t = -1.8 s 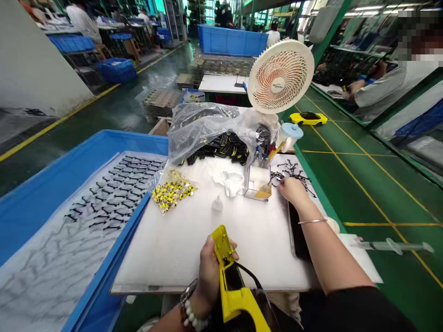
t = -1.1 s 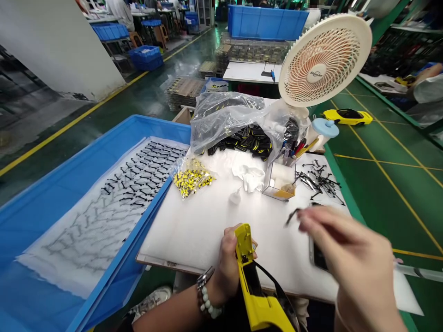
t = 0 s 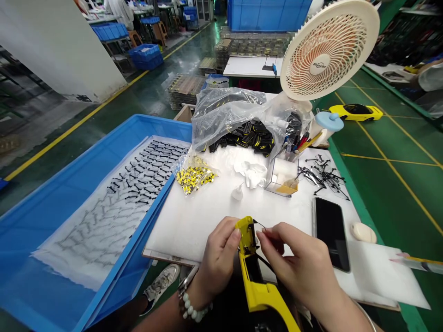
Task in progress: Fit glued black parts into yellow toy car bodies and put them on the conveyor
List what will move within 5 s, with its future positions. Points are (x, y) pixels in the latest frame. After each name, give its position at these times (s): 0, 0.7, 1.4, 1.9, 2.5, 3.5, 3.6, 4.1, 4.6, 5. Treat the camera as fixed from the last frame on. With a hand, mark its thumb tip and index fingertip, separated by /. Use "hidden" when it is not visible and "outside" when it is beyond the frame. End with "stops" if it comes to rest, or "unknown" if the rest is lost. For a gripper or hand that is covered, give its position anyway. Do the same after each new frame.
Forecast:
yellow toy car body: (267, 300) (247, 288) (243, 259) (242, 254) (248, 278) (260, 299) (258, 299) (266, 297) (272, 303) (272, 304)
thin black window frame: (260, 228) (250, 235) (249, 233) (250, 233) (253, 236) (263, 238) (260, 239) (274, 252) stops
black door panel with yellow trim: hidden hidden hidden (256, 138) (283, 225) (275, 290) (263, 276) (261, 269) (261, 259) (259, 254)
left hand: (240, 229)/(252, 234) (243, 239)/(242, 241) (243, 236)/(239, 237) (243, 235)/(240, 236) (247, 238)/(244, 241) (246, 243)/(249, 249) (242, 246)/(250, 249) (253, 275)/(265, 237) (261, 277)/(274, 250) (266, 268)/(273, 254)
right hand: (265, 235)/(270, 251) (254, 209)/(255, 210) (245, 143)/(248, 136) (256, 147)/(256, 148) (286, 227)/(280, 221) (304, 300)/(297, 299) (285, 280)/(277, 283) (287, 267)/(274, 275) (284, 257)/(276, 266) (278, 255)/(271, 255)

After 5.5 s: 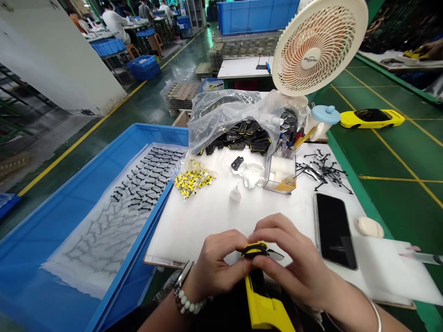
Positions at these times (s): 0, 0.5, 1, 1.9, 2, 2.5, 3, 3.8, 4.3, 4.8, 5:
yellow toy car body: (269, 306) (260, 306) (258, 307) (259, 308) (260, 310) (261, 311) (264, 311) (264, 312) (267, 316) (270, 317) (272, 317)
thin black window frame: (275, 254) (266, 251) (262, 253) (265, 252) (265, 252) (268, 252) (268, 252) (277, 269) (279, 274) (283, 272) (278, 262)
black door panel with yellow trim: (255, 251) (248, 252) (248, 252) (248, 255) (248, 255) (250, 255) (251, 255) (263, 283) (263, 277) (260, 266) (258, 259)
left hand: (259, 262)/(259, 257) (254, 266)/(255, 253) (252, 267)/(243, 238) (240, 268)/(239, 256) (240, 267)/(238, 255) (242, 267)/(241, 257) (245, 264)/(244, 253) (265, 307)/(270, 251) (269, 312)/(277, 259) (259, 275)/(267, 261) (257, 268)/(261, 258)
right hand: (258, 256)/(253, 239) (269, 258)/(268, 250) (266, 259)/(261, 258) (268, 256)/(263, 260) (267, 255)/(267, 264) (269, 254)/(273, 271) (273, 262)/(273, 242) (284, 279)/(284, 298) (297, 275)/(279, 287) (285, 267)/(273, 275) (264, 261)/(262, 245)

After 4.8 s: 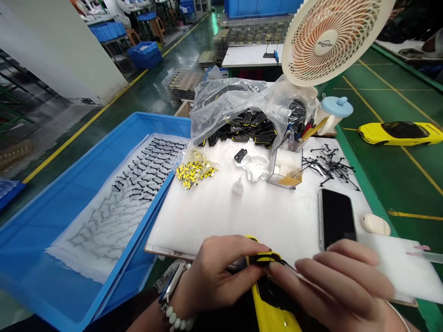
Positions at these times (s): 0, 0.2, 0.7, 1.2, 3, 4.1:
yellow toy car body: (274, 311) (277, 310) (274, 303) (274, 305) (278, 302) (274, 223)
thin black window frame: (289, 266) (284, 256) (274, 237) (273, 237) hidden hidden
black door panel with yellow trim: (264, 259) (262, 251) (256, 234) (255, 238) hidden hidden
left hand: (263, 268)/(273, 254) (260, 260)/(266, 251) (260, 248)/(255, 236) (257, 246)/(256, 236) (268, 311)/(281, 324) (272, 229)/(262, 207)
right hand: (293, 261)/(279, 269) (270, 254)/(268, 238) (254, 249)/(253, 220) (252, 257)/(248, 250) (281, 261)/(280, 269) (296, 277)/(324, 231)

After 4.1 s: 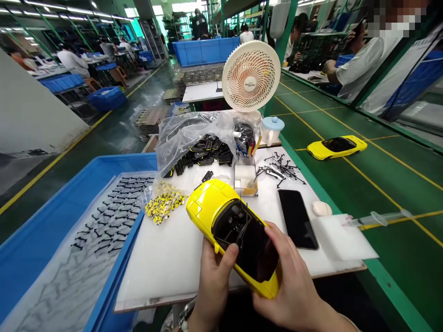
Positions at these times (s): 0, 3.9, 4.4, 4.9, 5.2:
yellow toy car body: (234, 236) outside outside (185, 327) (195, 322)
right hand: (264, 281)/(268, 230) outside/(170, 294) (160, 221)/(166, 213) (162, 226)/(167, 218) (174, 232)/(181, 234)

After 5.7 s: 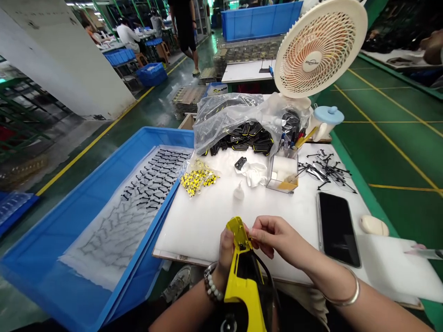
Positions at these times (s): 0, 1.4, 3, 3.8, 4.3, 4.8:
yellow toy car body: (249, 290) (258, 293) (262, 300) (265, 296) (260, 297) (256, 297)
tiny yellow side mirror: (249, 237) (253, 236) (254, 242) (260, 244) (257, 244) (253, 244)
left hand: (230, 226)/(250, 238) (235, 228)/(247, 236) (235, 251)/(252, 247) (244, 252)/(259, 247) unknown
right hand: (246, 229)/(256, 240) (249, 230)/(263, 241) (257, 246)/(267, 259) (258, 237)/(274, 250) (262, 248)/(272, 261) (257, 246)/(261, 260)

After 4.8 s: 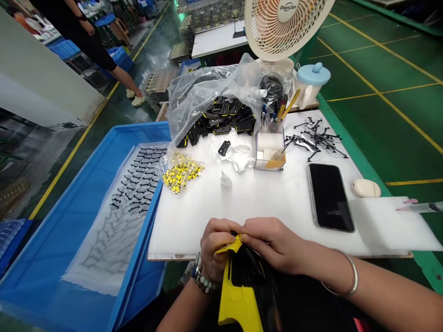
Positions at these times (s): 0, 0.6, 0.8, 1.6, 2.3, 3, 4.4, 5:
yellow toy car body: (246, 295) (244, 297) (244, 296) (245, 295) (258, 294) (256, 297) (254, 282) (257, 284)
tiny yellow side mirror: (239, 237) (238, 240) (238, 239) (243, 241) (240, 222) (240, 223) (240, 220) (241, 219)
small translucent glue bottle: (226, 180) (226, 180) (226, 180) (226, 180) (244, 202) (293, 261) (225, 184) (225, 184)
thin applicator stick: hidden hidden hidden hidden hidden hidden (328, 136) (265, 224)
left hand: (219, 256)/(235, 242) (211, 265)/(234, 250) (210, 264)/(235, 248) (210, 257)/(245, 239) (215, 208)/(241, 218) (216, 209)/(241, 219) (215, 206)/(239, 216) (215, 206)/(239, 216)
right hand: (243, 239)/(251, 252) (244, 244)/(248, 253) (244, 244)/(254, 254) (225, 185)/(229, 176) unknown

